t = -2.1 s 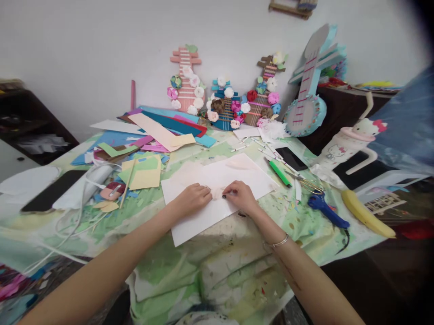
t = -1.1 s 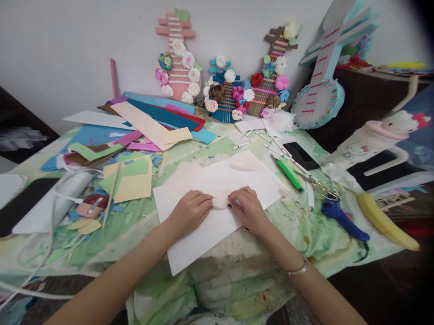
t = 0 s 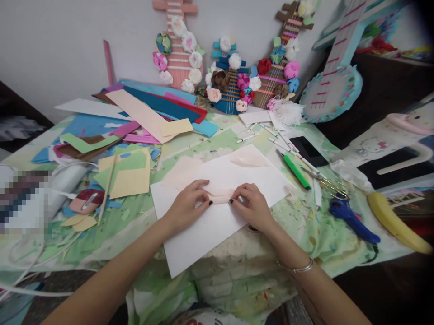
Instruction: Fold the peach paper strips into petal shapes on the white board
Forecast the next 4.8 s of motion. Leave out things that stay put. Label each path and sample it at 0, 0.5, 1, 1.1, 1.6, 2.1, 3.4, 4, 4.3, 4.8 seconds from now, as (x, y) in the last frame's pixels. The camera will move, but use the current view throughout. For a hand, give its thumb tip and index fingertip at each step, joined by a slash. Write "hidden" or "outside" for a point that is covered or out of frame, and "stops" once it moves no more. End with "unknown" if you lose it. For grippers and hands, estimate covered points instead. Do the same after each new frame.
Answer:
left hand: (208, 200)/(207, 205) (208, 201)/(207, 205) (209, 200)/(207, 205) (208, 200)/(207, 204) (207, 197)/(210, 199) (205, 212)/(210, 206) (201, 214)/(215, 206) (202, 212)/(204, 210) (213, 197)/(207, 177) (214, 199)/(210, 175)
right hand: (234, 199)/(233, 201) (234, 200)/(233, 201) (234, 200)/(229, 199) (234, 201)/(227, 201) (231, 207)/(224, 209) (231, 210)/(225, 205) (232, 212)/(225, 206) (240, 209)/(233, 208) (229, 199)/(228, 178) (229, 200)/(223, 179)

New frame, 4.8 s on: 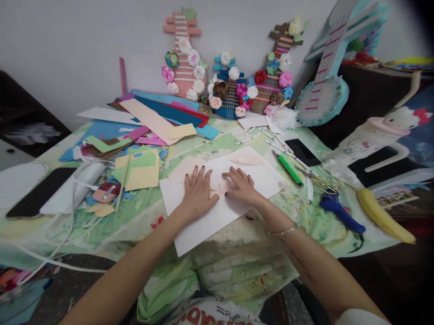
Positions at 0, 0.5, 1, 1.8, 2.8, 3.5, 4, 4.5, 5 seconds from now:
peach paper strip folded into a petal: (218, 188) (217, 188) (217, 188) (219, 186) (222, 172) (224, 170) (223, 168) (224, 173) (225, 174)
left hand: (215, 193)/(212, 172) (207, 193)/(207, 180) (210, 191)/(205, 176) (214, 197)/(213, 185) (220, 173)/(222, 173) (214, 171)/(219, 170) (219, 172)/(221, 166) (224, 177)/(224, 183) (226, 180)/(224, 186)
right hand: (229, 194)/(223, 176) (231, 192)/(224, 177) (231, 192)/(224, 177) (231, 193)/(223, 181) (228, 172)/(228, 173) (236, 171)/(234, 169) (230, 168)/(230, 162) (227, 172)/(226, 165) (229, 169)/(226, 167)

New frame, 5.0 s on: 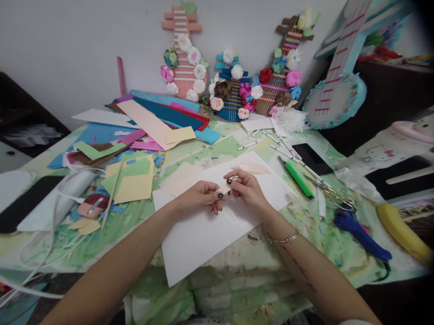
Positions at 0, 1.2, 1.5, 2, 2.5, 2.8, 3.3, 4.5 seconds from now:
peach paper strip folded into a petal: (224, 188) (225, 190) (226, 187) (225, 186) (225, 184) (227, 179) stops
left hand: (225, 195)/(223, 201) (224, 194)/(218, 200) (225, 192)/(220, 199) (223, 186)/(224, 194) (224, 186)/(223, 193) (223, 183)/(223, 190) (223, 183)/(224, 183) (221, 181)/(218, 180)
right hand: (229, 181)/(226, 179) (228, 183)/(231, 184) (228, 183)/(226, 181) (230, 182)/(232, 180) (230, 180)/(233, 177) (228, 183)/(227, 178) (233, 174)/(232, 179) (230, 176)/(230, 179)

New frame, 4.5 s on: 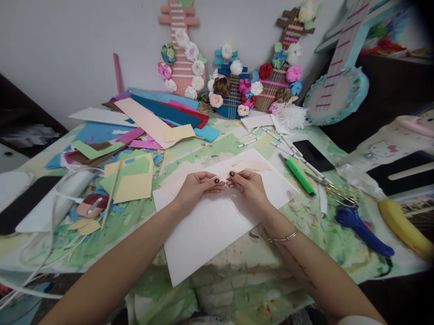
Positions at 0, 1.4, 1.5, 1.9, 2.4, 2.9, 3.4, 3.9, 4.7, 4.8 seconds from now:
peach paper strip folded into a petal: (224, 178) (224, 180) (225, 180) (226, 179) (226, 181) (226, 179) (226, 176) (247, 164) (251, 166) (252, 166)
left hand: (221, 179)/(219, 178) (224, 183)/(221, 183) (224, 183)/(221, 183) (223, 182)/(219, 182) (224, 184)/(222, 184) (224, 182)/(222, 184) (217, 176)/(216, 174) (237, 159)/(235, 159) (238, 164)/(239, 162) (240, 167)/(242, 162)
right hand: (231, 174)/(231, 177) (227, 176)/(225, 178) (230, 173)/(228, 175) (234, 171)/(230, 169) (235, 171)/(230, 172) (234, 171)/(231, 172) (242, 176)/(237, 172) (260, 161)/(257, 160) (267, 170)/(262, 168) (267, 170)/(262, 169)

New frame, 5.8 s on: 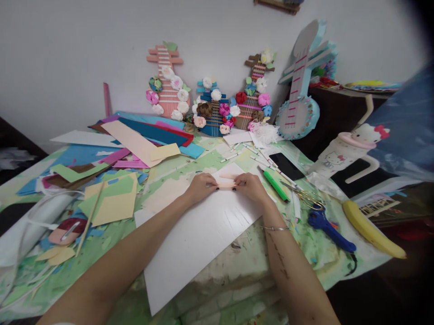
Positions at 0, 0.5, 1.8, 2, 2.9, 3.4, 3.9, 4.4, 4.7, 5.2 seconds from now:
right hand: (236, 187)/(234, 187) (233, 188)/(223, 178) (232, 186)/(222, 186) (232, 186)/(222, 186) (240, 178)/(237, 179) (240, 179)/(236, 177) (238, 179)/(235, 177) (236, 176)/(236, 173) (242, 171)/(240, 170) (247, 169)/(244, 169)

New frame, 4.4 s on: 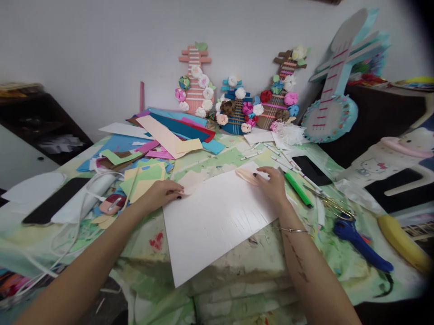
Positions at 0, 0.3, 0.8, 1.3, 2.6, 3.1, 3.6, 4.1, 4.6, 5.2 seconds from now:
peach tissue paper piece: (191, 184) (190, 185) (191, 185) (225, 193) (219, 204) (220, 205) (219, 204) (218, 194) (219, 189) (221, 188)
left hand: (179, 193)/(183, 193) (181, 197)/(183, 193) (179, 191)/(181, 194) (224, 197)/(222, 200) (216, 198)/(220, 203) (214, 199)/(218, 199) (214, 198)/(217, 197) (212, 184)/(211, 180) (210, 180)/(206, 175) (212, 178)/(209, 175)
right hand: (256, 175)/(256, 171) (263, 170)/(261, 169) (269, 168)/(266, 169) (226, 198)/(219, 186) (227, 200)/(220, 200) (228, 200)/(222, 202) (227, 198)/(221, 200) (227, 188)/(227, 185) (232, 183)/(233, 178) (235, 181)/(234, 177)

